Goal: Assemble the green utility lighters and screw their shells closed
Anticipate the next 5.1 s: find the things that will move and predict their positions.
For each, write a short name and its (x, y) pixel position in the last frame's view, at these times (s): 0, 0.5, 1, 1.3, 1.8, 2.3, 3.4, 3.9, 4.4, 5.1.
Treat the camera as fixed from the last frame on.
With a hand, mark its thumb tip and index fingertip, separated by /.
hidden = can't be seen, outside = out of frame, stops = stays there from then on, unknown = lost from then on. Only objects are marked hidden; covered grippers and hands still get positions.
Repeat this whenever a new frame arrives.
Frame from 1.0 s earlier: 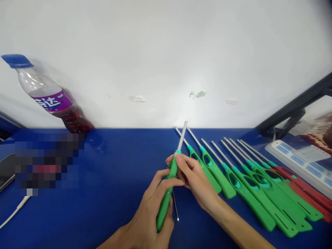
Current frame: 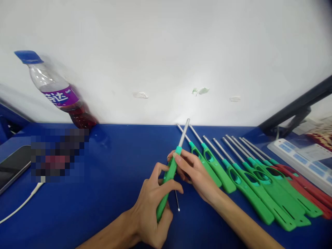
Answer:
left hand: (168, 215)/(182, 195) (169, 209)/(188, 180) (168, 208)/(187, 182) (167, 203)/(190, 172) (165, 205)/(184, 170) (166, 204)/(186, 169) (165, 203)/(186, 170) (168, 205)/(188, 170) (165, 201)/(188, 170) (166, 204)/(188, 169)
right hand: (172, 153)/(168, 160) (175, 152)/(169, 159) (176, 153)/(170, 158) (178, 152)/(169, 152) (176, 153)/(169, 157) (175, 152)/(171, 156) (176, 152)/(170, 157) (176, 154)/(171, 157) stops

